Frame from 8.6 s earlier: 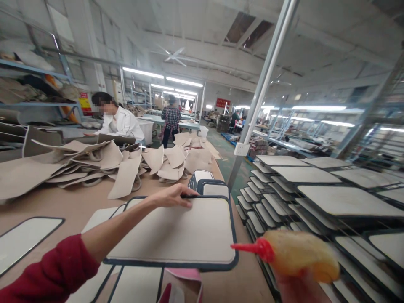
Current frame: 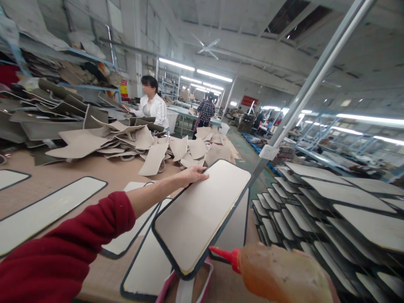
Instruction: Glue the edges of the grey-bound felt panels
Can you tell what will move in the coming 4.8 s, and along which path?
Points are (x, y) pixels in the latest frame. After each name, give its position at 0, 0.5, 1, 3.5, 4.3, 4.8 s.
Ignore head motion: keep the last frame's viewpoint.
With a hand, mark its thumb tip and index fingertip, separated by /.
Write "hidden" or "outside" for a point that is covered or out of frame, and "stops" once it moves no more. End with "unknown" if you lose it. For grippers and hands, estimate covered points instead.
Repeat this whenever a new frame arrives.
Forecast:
grey-bound felt panel: (202, 215) (197, 222) (199, 225) (201, 216) (208, 223) (212, 225)
glue squeeze bottle with red nozzle: hidden (351, 261) (340, 244) (303, 246) (269, 255) (276, 227)
left hand: (215, 178)/(214, 175) (215, 180)/(213, 177) (215, 189)/(216, 181) (213, 178)/(210, 172) (213, 196)/(228, 188) (216, 197)/(230, 187)

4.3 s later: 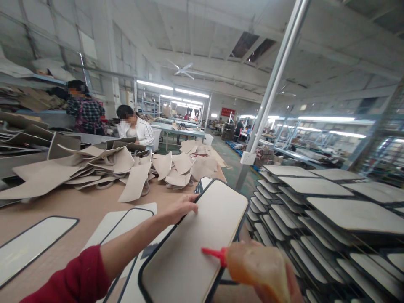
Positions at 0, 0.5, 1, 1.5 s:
glue squeeze bottle with red nozzle: (254, 265) (258, 233) (255, 234) (243, 269)
right hand: (256, 273)/(267, 249) (255, 239)/(270, 224) (253, 240)/(267, 227) (250, 264)/(262, 247)

